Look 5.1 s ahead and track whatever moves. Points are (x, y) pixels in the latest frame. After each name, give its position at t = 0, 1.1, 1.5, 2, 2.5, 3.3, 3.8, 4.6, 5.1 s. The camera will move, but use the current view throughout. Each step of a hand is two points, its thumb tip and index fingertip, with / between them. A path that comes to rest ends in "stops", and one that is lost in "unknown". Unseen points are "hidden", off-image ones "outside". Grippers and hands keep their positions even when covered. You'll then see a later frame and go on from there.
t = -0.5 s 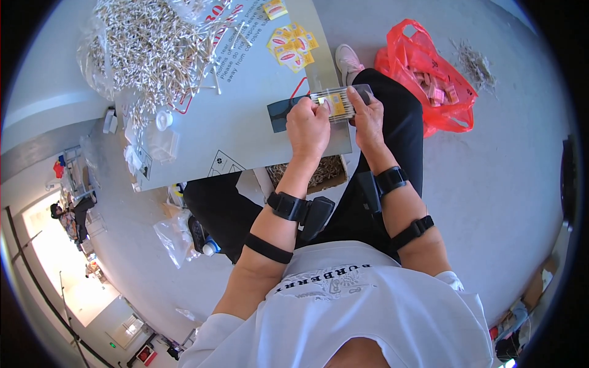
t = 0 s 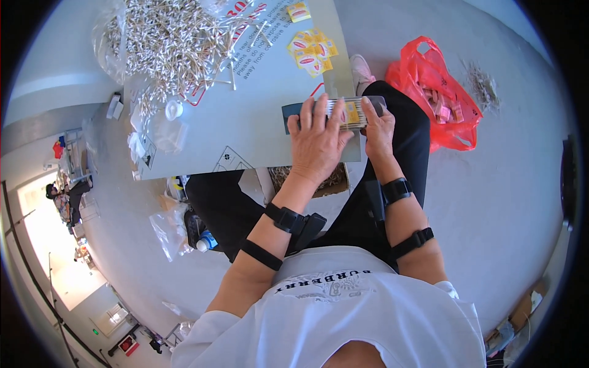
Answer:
small bunch of cotton swabs: hidden (257, 109) (266, 117) (272, 116) (278, 115) (268, 122) (272, 120) (273, 118) (272, 122)
left hand: (346, 134)/(339, 103) (233, 94)/(220, 87) (247, 94)/(242, 88) (251, 89)/(249, 78) (268, 103)/(266, 101) (240, 87)/(235, 90) (254, 112)/(252, 110) (257, 118)/(255, 115) (235, 94)/(222, 100)
right hand: (363, 99)/(358, 104) (275, 110)/(271, 102) (279, 116)/(278, 110) (276, 115)/(275, 95) (283, 114)/(278, 108) (282, 125)/(278, 112) (284, 125)/(277, 105) (282, 125)/(274, 97) (280, 130)/(272, 108)

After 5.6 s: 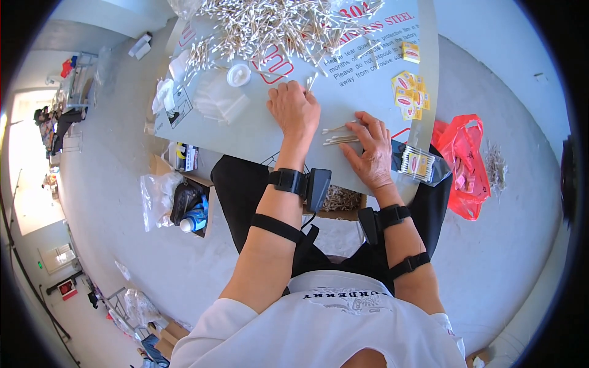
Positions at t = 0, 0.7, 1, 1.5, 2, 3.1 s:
left hand: (308, 94)/(301, 92) (331, 97)/(325, 96) (315, 72)/(308, 73) (322, 93)/(320, 90) (304, 59)/(309, 53) (341, 105)/(336, 98)
right hand: (345, 147)/(351, 126) (346, 144)/(358, 116) (345, 146)/(356, 121) (346, 144)/(359, 117) (345, 144)/(357, 120) (350, 144)/(357, 123)

